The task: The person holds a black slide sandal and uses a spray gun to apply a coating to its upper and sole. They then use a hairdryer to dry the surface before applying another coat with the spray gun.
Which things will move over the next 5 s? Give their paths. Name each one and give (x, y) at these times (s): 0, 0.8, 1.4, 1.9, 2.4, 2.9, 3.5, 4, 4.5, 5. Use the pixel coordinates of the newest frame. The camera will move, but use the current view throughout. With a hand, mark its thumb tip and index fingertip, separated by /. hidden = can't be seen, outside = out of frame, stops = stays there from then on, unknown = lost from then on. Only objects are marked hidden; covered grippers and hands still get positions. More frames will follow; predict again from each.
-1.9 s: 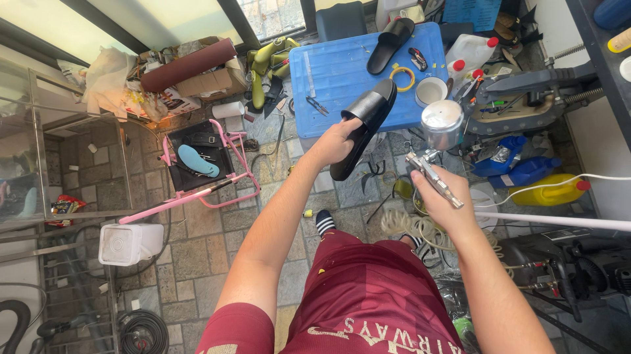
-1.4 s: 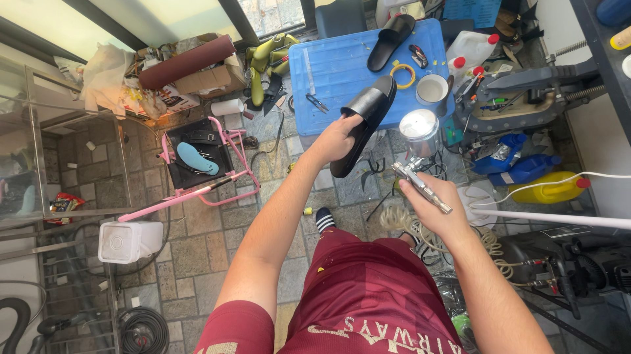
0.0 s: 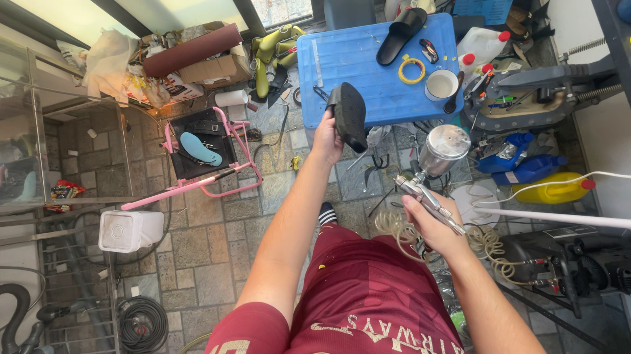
black slide sandal: (348, 116) (355, 114) (355, 123) (363, 116) (368, 131) (360, 144) (367, 157) (411, 152) (448, 134) (457, 134)
metal spray gun with cup: (429, 179) (425, 171) (468, 152) (474, 151) (458, 151) (461, 154) (532, 187) outside outside outside
left hand: (340, 117)/(338, 99) (334, 116)/(348, 107) (337, 127)/(349, 116) (354, 148)/(365, 126) (347, 153)/(365, 138) (339, 160)/(354, 151) (354, 165)/(351, 158) (397, 156)/(414, 139) (438, 138)/(456, 114) (448, 137)/(466, 114)
right hand: (406, 199)/(410, 214) (404, 191)/(405, 196) (440, 165)/(437, 171) (446, 165)/(450, 167) (440, 170)/(445, 173) (441, 173)/(448, 186) (492, 194)/(491, 181) (625, 309)/(630, 316) outside outside

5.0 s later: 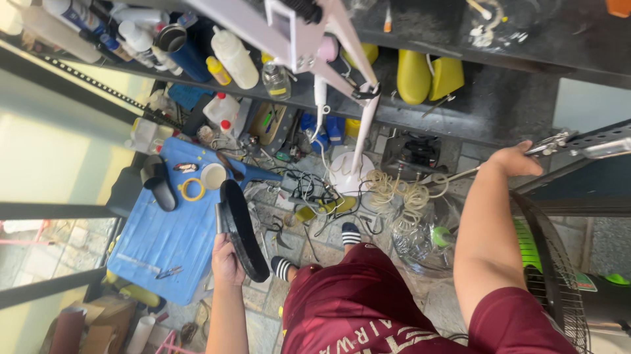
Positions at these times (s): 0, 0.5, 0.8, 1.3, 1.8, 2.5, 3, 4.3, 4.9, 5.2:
black slide sandal: (242, 231) (242, 237) (229, 272) (208, 329) (210, 337) (197, 339) (193, 337) (191, 338) (184, 339) (180, 338)
pink and white hairdryer: (323, 52) (323, 52) (310, 59) (319, 140) (189, 289) outside outside outside outside outside
left hand: (238, 243)/(230, 216) (242, 252)/(233, 238) (238, 289)/(224, 270) (219, 342)/(205, 326) outside/(206, 336) outside/(196, 335) (204, 351)/(190, 332) (204, 350)/(189, 334) (195, 349)/(181, 333) (193, 349)/(178, 333)
right hand: (534, 140)/(536, 155) (369, 144)/(376, 141) (315, 93)/(335, 71) (335, 138)/(335, 128) (237, 273)/(234, 257) (209, 319)/(197, 308) (213, 344)/(193, 337) (216, 341)/(199, 334) (223, 341)/(206, 333) (228, 345)/(211, 337)

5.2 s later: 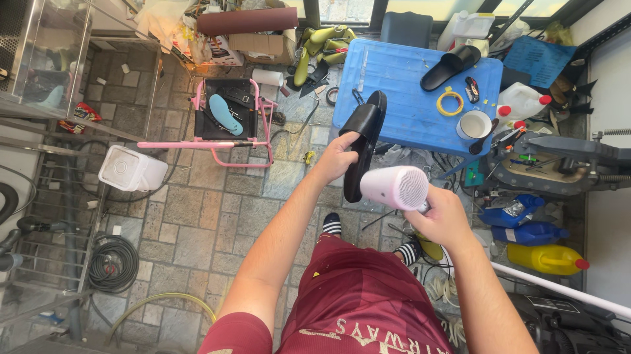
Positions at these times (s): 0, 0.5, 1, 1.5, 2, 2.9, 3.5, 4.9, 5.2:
black slide sandal: (363, 144) (362, 146) (365, 151) (372, 156) (369, 149) (370, 156) (360, 153) (368, 136) (369, 138)
pink and white hairdryer: (395, 189) (399, 181) (407, 179) (410, 181) (408, 185) (411, 176) (409, 202) (420, 176) (423, 178)
left hand: (354, 159)/(367, 140) (352, 159)/(367, 140) (356, 161)/(373, 145) (351, 143)/(378, 148) (345, 128)/(369, 131) (351, 135)/(372, 139) (326, 122)/(363, 131) (302, 138)/(363, 123) (303, 139)/(364, 125)
right hand: (405, 211)/(405, 190) (409, 204)/(409, 179) (442, 182)/(421, 177) (446, 181)/(424, 178) (442, 186)/(426, 193) (437, 175)/(425, 182) (435, 194)/(424, 199) (410, 197)/(410, 185) (412, 198)/(410, 189)

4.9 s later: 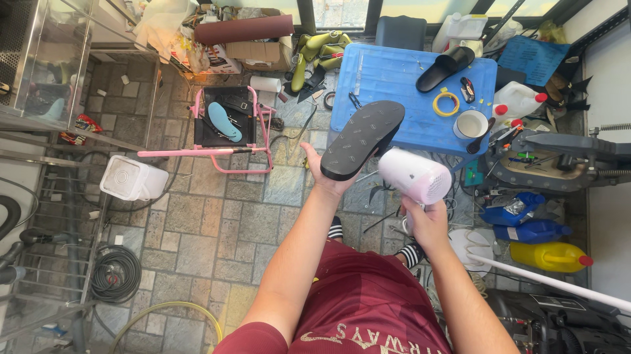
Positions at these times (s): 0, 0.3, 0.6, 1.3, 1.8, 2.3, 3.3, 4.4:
black slide sandal: (363, 140) (364, 141) (366, 141) (369, 138) (370, 141) (370, 139) (365, 143) (362, 178)
pink and white hairdryer: (415, 178) (418, 179) (422, 182) (424, 177) (411, 191) (408, 189) (422, 187) (446, 160)
left hand: (298, 143)/(358, 126) (298, 144)/(359, 129) (299, 143)/(360, 128) (303, 142)/(363, 127) (305, 142)/(364, 130) (304, 139)/(365, 128) (329, 147)/(365, 135) (334, 176)/(354, 182)
right hand: (406, 199)/(406, 187) (408, 200)/(406, 191) (414, 202)/(414, 189) (411, 198)/(414, 182) (406, 212)/(406, 194) (402, 212)/(402, 194) (426, 209)/(423, 196) (442, 182)/(440, 175)

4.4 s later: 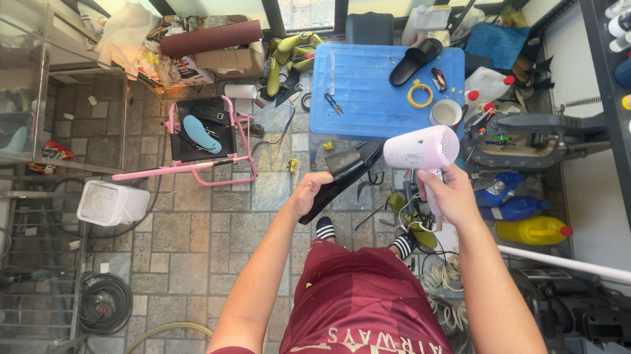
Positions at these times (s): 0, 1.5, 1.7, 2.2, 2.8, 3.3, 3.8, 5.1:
black slide sandal: (343, 178) (338, 171) (337, 166) (340, 152) (338, 145) (333, 145) (339, 142) (335, 141)
pink and white hairdryer: (422, 150) (417, 143) (408, 150) (381, 167) (374, 168) (373, 182) (396, 182) (423, 151)
left hand: (314, 180)/(336, 182) (306, 164)/(339, 168) (303, 157)/(344, 154) (314, 148)/(348, 139) (317, 139)/(344, 135) (301, 134)/(337, 128) (273, 146)/(326, 127) (268, 154)/(327, 129)
right hand: (420, 173)/(418, 166) (411, 165)/(415, 154) (403, 171)/(408, 159) (390, 191)/(388, 171) (384, 191)/(382, 167) (387, 202)/(379, 186) (394, 204)/(387, 189) (406, 175)/(416, 158)

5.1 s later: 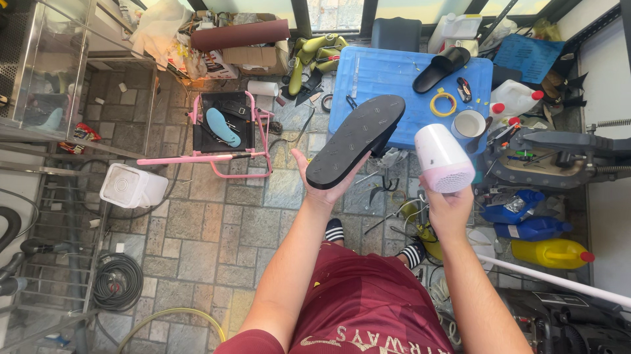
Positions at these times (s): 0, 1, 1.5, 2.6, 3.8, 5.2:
black slide sandal: (356, 142) (355, 141) (357, 149) (374, 174) (360, 190) (349, 194)
pink and white hairdryer: (444, 159) (408, 181) (453, 156) (474, 144) (450, 168) (430, 170)
left hand: (288, 149)/(349, 130) (287, 147)/(348, 130) (289, 150)/(350, 137) (363, 230)/(375, 192) (348, 218)/(361, 198) (319, 192)/(353, 190)
right hand: (424, 181)/(435, 165) (404, 206)/(401, 190) (438, 177)/(452, 157) (470, 167)/(467, 156) (442, 194)/(444, 173) (422, 195)/(422, 181)

